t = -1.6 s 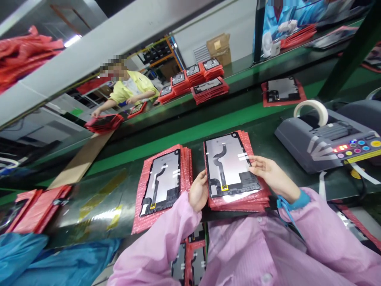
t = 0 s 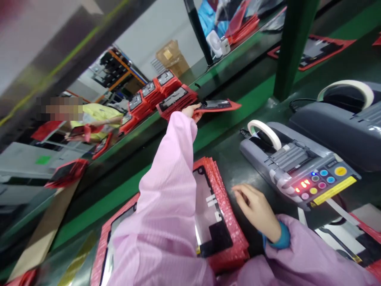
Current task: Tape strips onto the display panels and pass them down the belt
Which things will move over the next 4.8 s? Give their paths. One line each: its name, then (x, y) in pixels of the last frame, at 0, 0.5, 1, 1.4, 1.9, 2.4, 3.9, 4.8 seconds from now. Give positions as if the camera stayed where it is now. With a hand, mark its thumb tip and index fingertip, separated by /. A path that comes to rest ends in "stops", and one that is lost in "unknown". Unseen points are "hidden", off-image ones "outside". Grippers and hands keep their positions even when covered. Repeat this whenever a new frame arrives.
display panel on red bubble-wrap sleeve: (217, 106) (178, 225) (194, 226) (200, 217) stops
left hand: (200, 107)/(199, 105) (169, 249)/(166, 237) (189, 259)/(181, 254) (193, 240)/(196, 227) (194, 233)/(194, 216) (196, 231)/(167, 205) (197, 230)/(162, 208) (197, 244)/(193, 221)
right hand: (237, 192)/(232, 194) outside (192, 243)/(183, 233) (192, 222)/(181, 212) unknown

